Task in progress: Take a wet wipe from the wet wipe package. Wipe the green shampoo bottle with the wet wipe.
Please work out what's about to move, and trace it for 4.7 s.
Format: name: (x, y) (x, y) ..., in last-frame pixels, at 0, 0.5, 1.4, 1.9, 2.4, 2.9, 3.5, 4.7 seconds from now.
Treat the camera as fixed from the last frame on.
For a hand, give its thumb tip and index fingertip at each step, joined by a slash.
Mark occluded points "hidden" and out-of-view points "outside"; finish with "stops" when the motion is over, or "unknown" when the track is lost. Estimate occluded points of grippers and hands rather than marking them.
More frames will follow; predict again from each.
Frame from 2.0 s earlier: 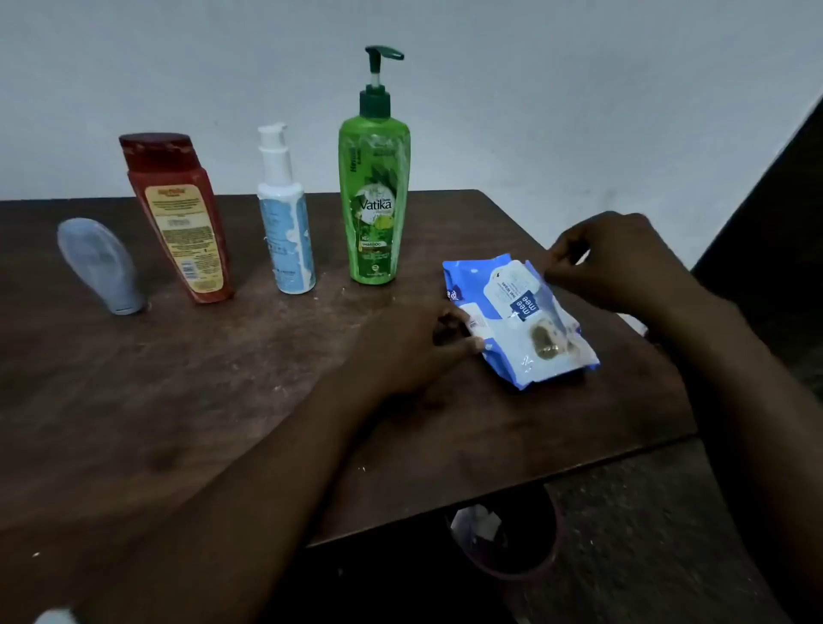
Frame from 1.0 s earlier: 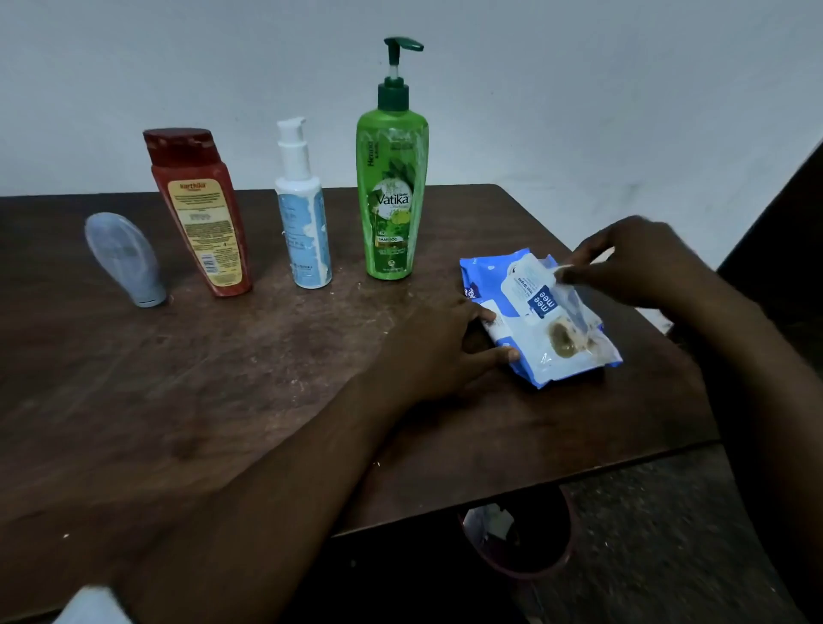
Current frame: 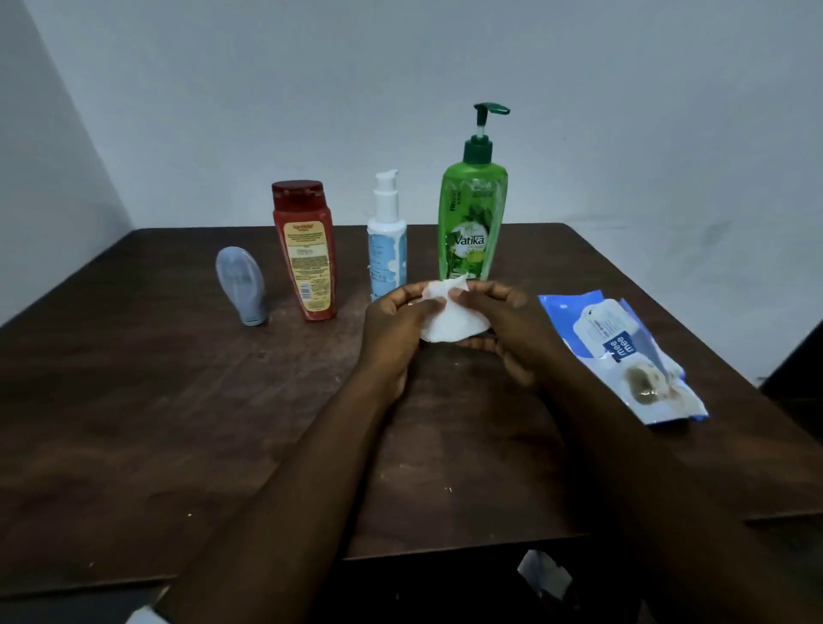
white wet wipe: (451, 313) (465, 322) (482, 310) (524, 242) (443, 242) (445, 252) (457, 377) (444, 218)
green pump shampoo bottle: (471, 221) (471, 221) (473, 243) (437, 292) (426, 296) (429, 299) (424, 298) (433, 303)
left hand: (441, 305)/(438, 290) (469, 165)/(454, 132) (484, 168)/(484, 159) (435, 186)/(438, 201) (402, 194)/(443, 203) (384, 209)/(443, 221) (373, 216)/(428, 227) (391, 221)/(446, 223)
right hand: (455, 293)/(452, 290) (474, 320)/(474, 294) (475, 292)/(479, 281) (530, 222)/(527, 203) (428, 273)/(435, 222) (435, 303)/(443, 238) (473, 414)/(447, 375) (398, 329)/(422, 231)

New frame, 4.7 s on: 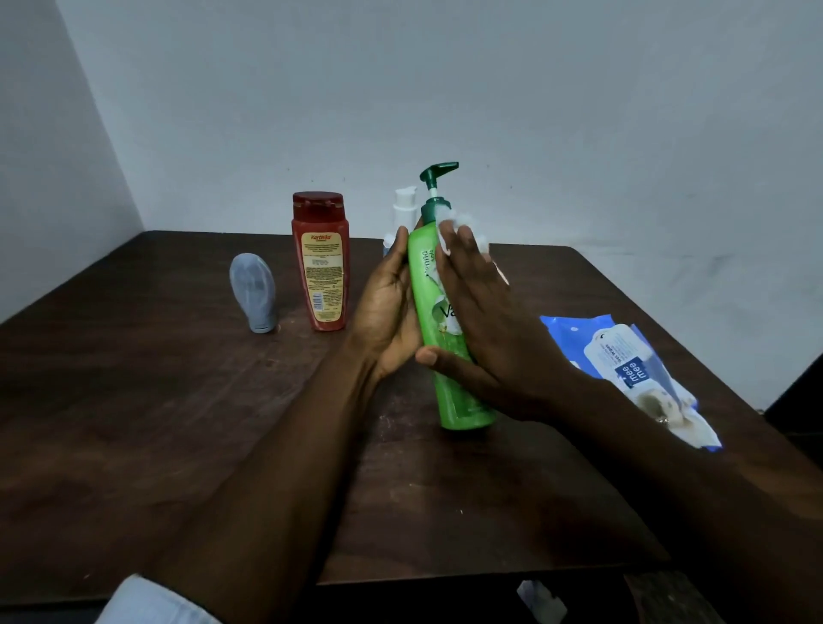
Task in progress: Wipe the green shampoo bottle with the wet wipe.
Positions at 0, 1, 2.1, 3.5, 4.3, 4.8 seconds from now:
white wet wipe: (468, 234) (444, 337) (444, 364) (460, 271) (458, 352) (470, 431)
left hand: (412, 235)/(465, 239) (421, 235)/(473, 231) (422, 245)/(482, 249) (412, 230)/(480, 244) (399, 239)/(478, 262) (401, 238)/(474, 255)
right hand: (416, 343)/(444, 246) (446, 462)/(425, 350) (451, 501)/(426, 388) (474, 263)/(460, 242) (486, 364)/(466, 351) (493, 443)/(475, 431)

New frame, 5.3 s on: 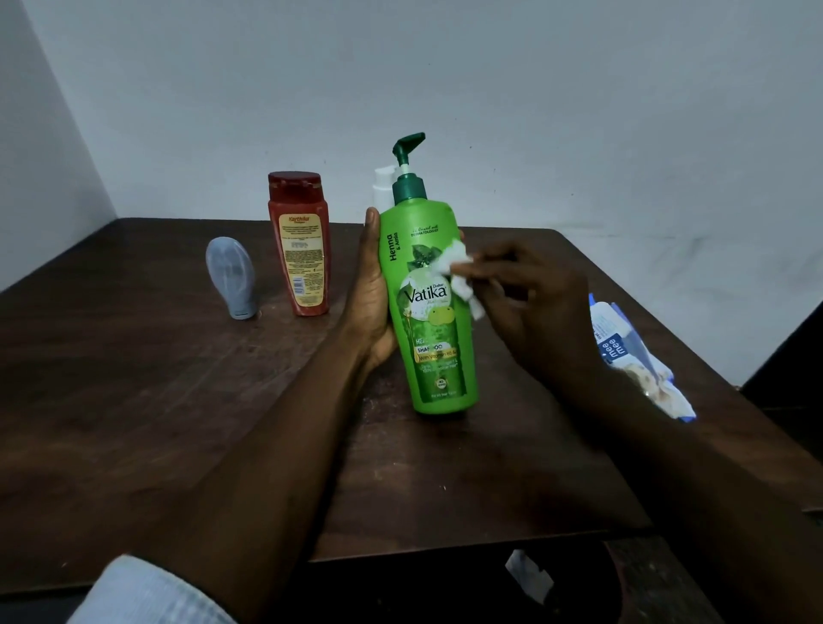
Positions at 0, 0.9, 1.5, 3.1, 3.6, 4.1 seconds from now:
white wet wipe: (458, 273) (473, 388) (464, 292) hidden hidden (451, 246)
left hand: (383, 215)/(460, 233) (382, 222)/(451, 240) (416, 211)/(434, 234) unknown
right hand: (478, 278)/(463, 262) (484, 386)/(464, 374) (475, 291)/(468, 270) unknown

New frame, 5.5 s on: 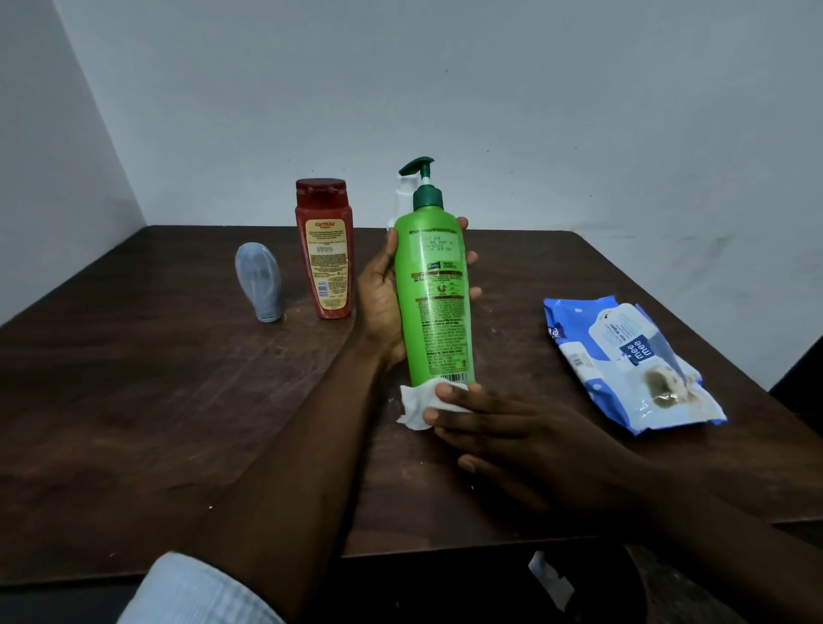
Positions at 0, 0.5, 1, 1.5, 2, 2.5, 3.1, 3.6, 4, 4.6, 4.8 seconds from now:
white wet wipe: hidden hidden hidden (449, 218) (457, 303) (445, 357) (436, 214) (468, 324) (477, 374) (469, 216) (471, 220)
green pump shampoo bottle: hidden hidden hidden (440, 305) (439, 306) (442, 304) (443, 305) (438, 305) (441, 306) (457, 302) (457, 303)

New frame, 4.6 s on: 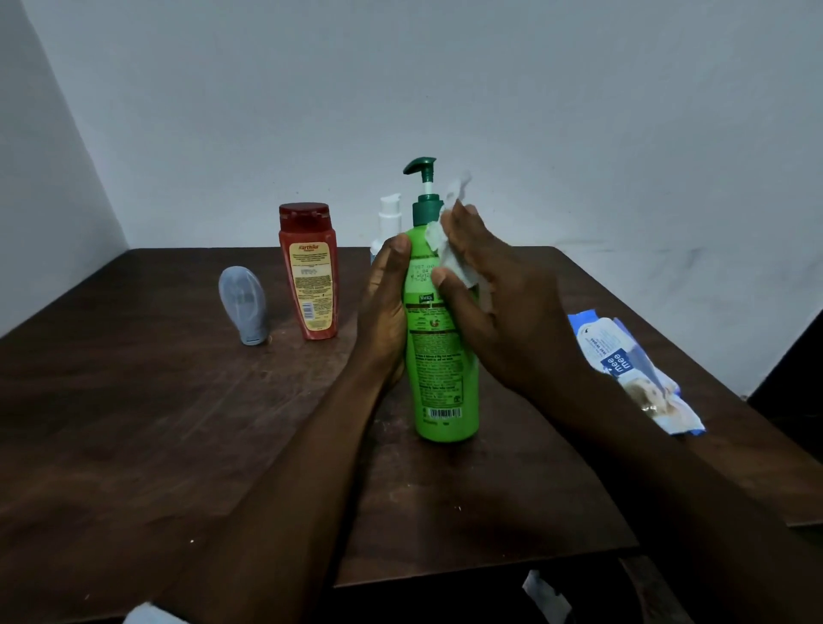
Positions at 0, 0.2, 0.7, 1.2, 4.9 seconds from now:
white wet wipe: (447, 239) (450, 243) (483, 254) (460, 225) (484, 258)
left hand: (425, 239)/(433, 245) (413, 236)/(430, 240) (412, 240)/(446, 252) (412, 242)/(426, 230) unknown
right hand: (443, 273)/(453, 216) (441, 282)/(456, 222) (488, 225)/(495, 279) (477, 251)/(478, 210) (498, 255)/(492, 241)

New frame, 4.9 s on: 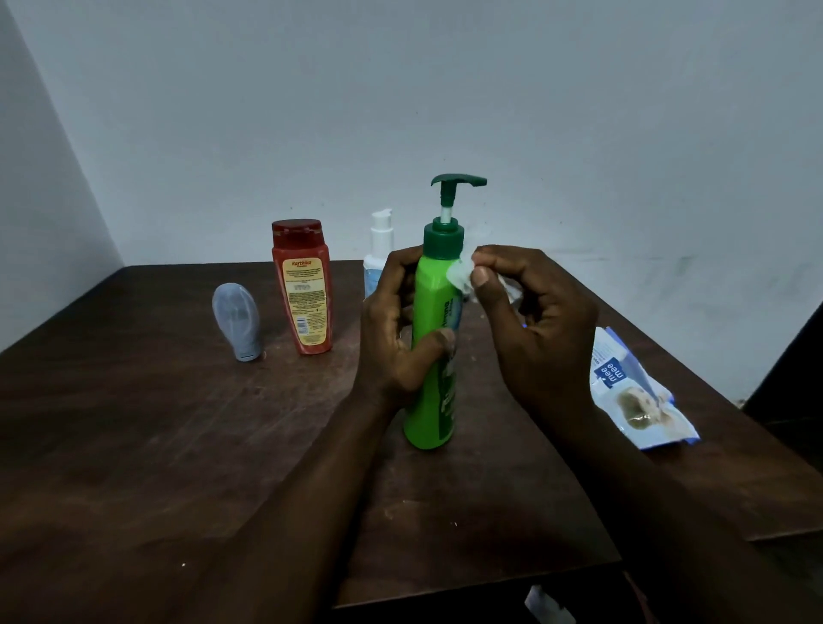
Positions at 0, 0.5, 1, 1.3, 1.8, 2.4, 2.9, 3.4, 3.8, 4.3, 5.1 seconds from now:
white wet wipe: (473, 274) (474, 264) (474, 255) (472, 240) (438, 217) (475, 262) (472, 260) (428, 250) (427, 244) (413, 214) (480, 229)
green pump shampoo bottle: hidden hidden (438, 334) (439, 334) (441, 331) (441, 330) (430, 328) (413, 335) (420, 336) (428, 337) (463, 335)

